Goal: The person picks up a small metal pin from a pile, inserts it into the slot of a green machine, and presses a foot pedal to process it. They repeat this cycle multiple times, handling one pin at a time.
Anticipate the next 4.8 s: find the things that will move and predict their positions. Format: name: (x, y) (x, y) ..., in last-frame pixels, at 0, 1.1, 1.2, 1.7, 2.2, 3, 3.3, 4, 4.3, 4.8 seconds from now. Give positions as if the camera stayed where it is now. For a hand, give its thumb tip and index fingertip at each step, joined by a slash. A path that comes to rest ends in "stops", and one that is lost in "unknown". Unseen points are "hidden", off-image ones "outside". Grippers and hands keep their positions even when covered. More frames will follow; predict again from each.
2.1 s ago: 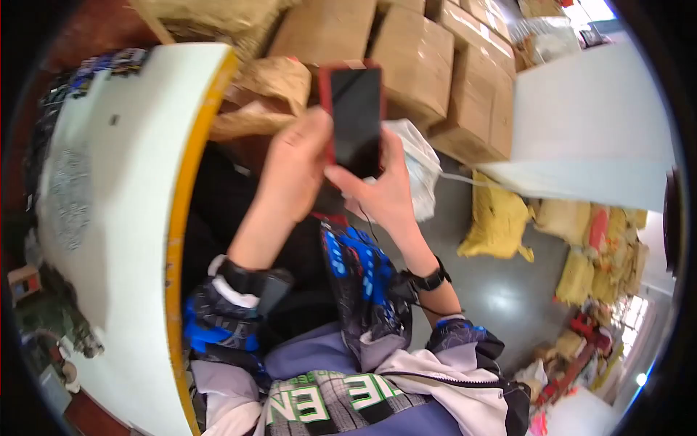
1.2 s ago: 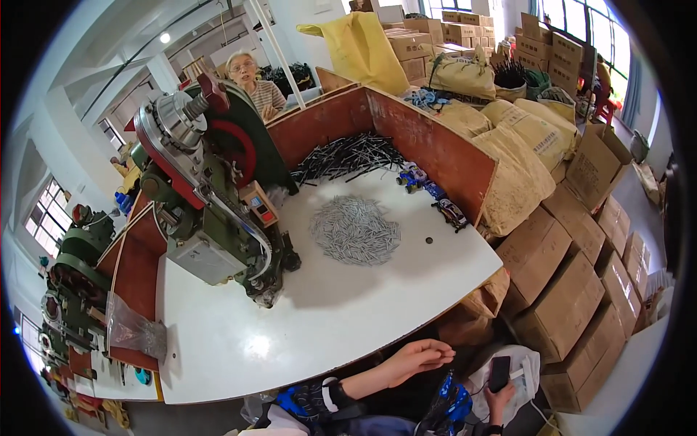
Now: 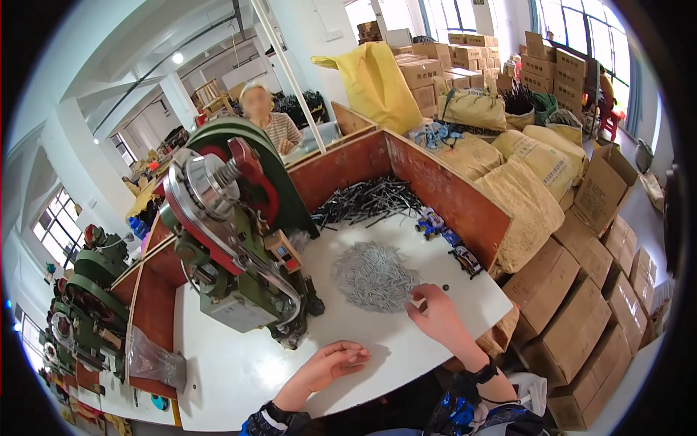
left hand: (350, 352)/(359, 347) (340, 342)/(351, 337) (344, 336)/(356, 333) (367, 305)/(371, 297) (367, 287)/(374, 282) (362, 284)/(365, 280) (356, 290)/(353, 282) (360, 289)/(364, 285) stops
right hand: (409, 308)/(416, 294) (388, 290)/(397, 287) (385, 288)/(394, 285) (382, 276)/(387, 273) (363, 280)/(364, 277) (362, 282)/(361, 277) (357, 283)/(356, 278) (374, 284)/(369, 280) (376, 285)/(372, 280) (374, 286)/(376, 282)

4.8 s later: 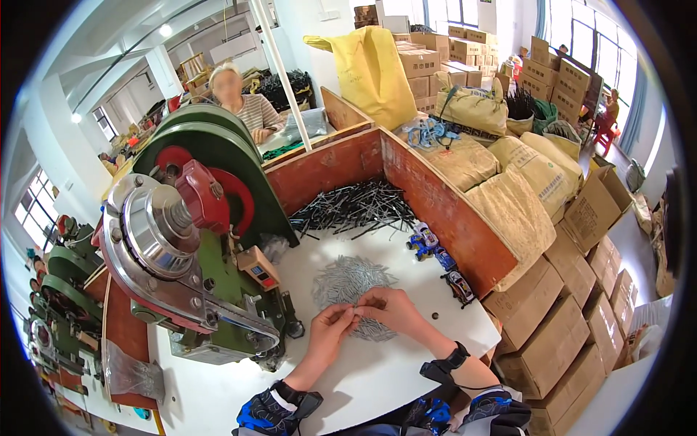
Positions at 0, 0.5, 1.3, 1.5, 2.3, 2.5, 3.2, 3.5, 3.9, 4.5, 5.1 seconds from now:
small metal pin: (354, 308) (351, 316) (334, 335) (334, 336) (336, 337) (335, 336) (325, 335) (325, 333) (324, 336) (321, 335) (343, 339)
left hand: (349, 312)/(351, 308) (347, 324)/(350, 317) (328, 337)/(335, 332) (327, 339)/(334, 334) (330, 341)/(334, 337) (330, 341)/(334, 337) (325, 339)/(327, 334) (321, 336)/(321, 326) (319, 338)/(322, 332) (319, 339)/(323, 337) (337, 345)/(339, 337)
right hand: (361, 311)/(363, 305) (354, 318)/(361, 319) (337, 339)/(343, 335) (339, 341)/(342, 334) (339, 338)/(346, 341) (340, 339)/(348, 342) (335, 339)/(341, 348) (332, 341)/(340, 350) (331, 345)/(339, 354) (332, 339)/(342, 346) (344, 343)/(350, 337)

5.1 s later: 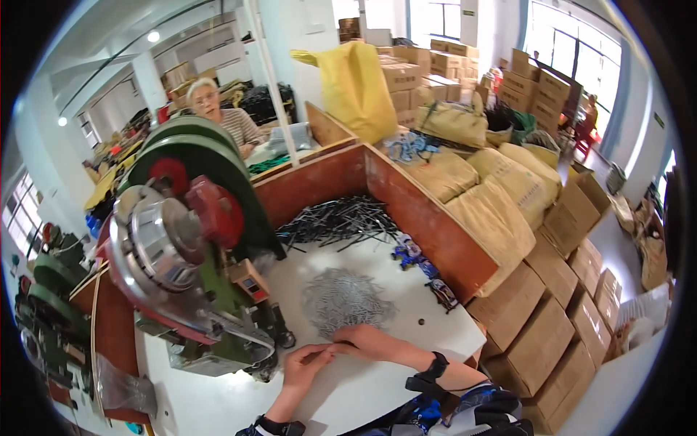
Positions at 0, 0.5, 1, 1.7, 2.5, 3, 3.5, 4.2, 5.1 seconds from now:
small metal pin: (333, 348) (332, 346) (330, 349) (316, 343) stops
left hand: (328, 354)/(328, 347) (328, 353)/(328, 346) (324, 354)/(325, 349) (311, 350)/(310, 343) (313, 348)/(312, 342) (317, 350)/(316, 342) (315, 349)/(317, 342) (314, 348)/(313, 341) (314, 348)/(312, 340)

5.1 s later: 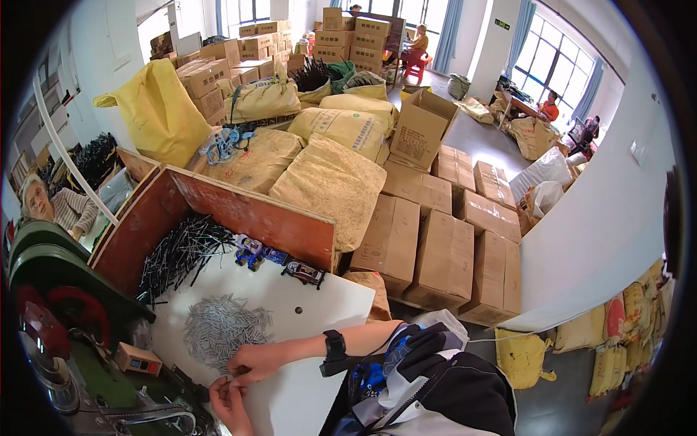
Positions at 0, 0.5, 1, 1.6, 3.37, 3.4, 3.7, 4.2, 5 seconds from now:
small metal pin: (231, 380) (232, 379) (235, 381) (240, 379) (240, 378) (240, 379) (238, 380) (244, 389) (245, 388)
left hand: (231, 385)/(225, 378) (233, 384)/(224, 378) (236, 386)/(232, 383) (245, 384)/(240, 380) (240, 383)/(240, 379) (240, 383)/(240, 379) (241, 384)/(246, 386) (239, 390)/(248, 397) (243, 390)/(248, 399)
right hand: (237, 384)/(247, 379) (238, 382)/(245, 377) (241, 383)/(246, 380) (242, 379)/(247, 375) (242, 379)/(249, 377) (242, 379)/(250, 377) (244, 381)/(251, 380) (251, 389)/(247, 386) (253, 387)/(247, 385)

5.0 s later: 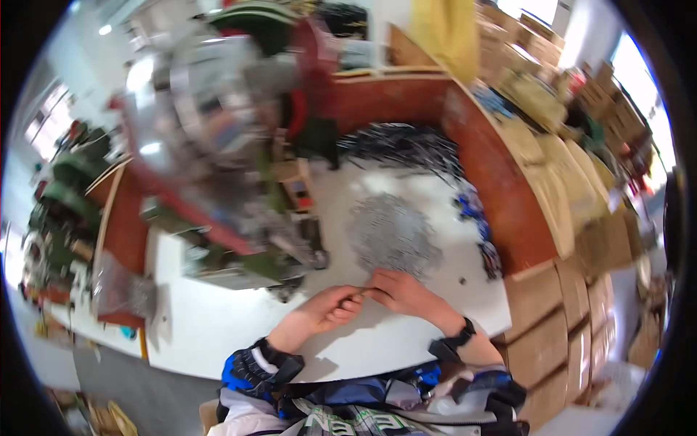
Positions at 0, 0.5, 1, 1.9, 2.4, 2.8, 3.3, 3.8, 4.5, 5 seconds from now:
small metal pin: (365, 290) (376, 285) (377, 286) (369, 289) (370, 286) (366, 284) (375, 274) (380, 273) (365, 301) (351, 309)
left hand: (359, 288)/(356, 298) (372, 283)/(372, 292) (373, 284)/(372, 296) (366, 284)/(363, 298) (365, 283)/(368, 298) (362, 281)/(367, 293) (375, 278)/(373, 288) (382, 284)/(374, 283) (356, 314)/(351, 308) (339, 322)/(339, 316)
right hand: (372, 296)/(371, 290) (383, 291)/(382, 285) (384, 290)/(384, 282) (376, 297)/(378, 288) (377, 293)/(378, 287) (372, 289)/(374, 286) (382, 278)/(388, 289) (390, 271)/(392, 285) (365, 296)/(373, 304) (351, 305)/(361, 315)

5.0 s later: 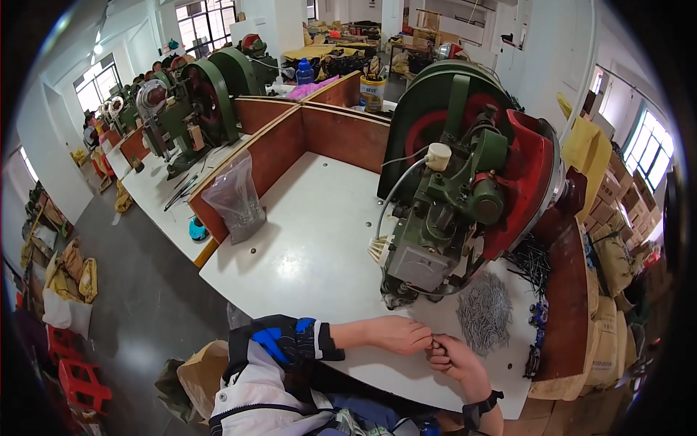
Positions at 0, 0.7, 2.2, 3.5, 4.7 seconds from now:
small metal pin: (432, 339) (434, 332) (436, 320) (449, 318) hidden
left hand: (416, 345)/(421, 339) (421, 338)/(429, 329) (422, 329)/(428, 316) (434, 316)/(425, 329) (431, 325)/(425, 334)
right hand: (433, 337)/(436, 347) (437, 332)/(440, 343) (440, 319)/(436, 331) (453, 320)/(457, 322) (487, 315)/(497, 313)

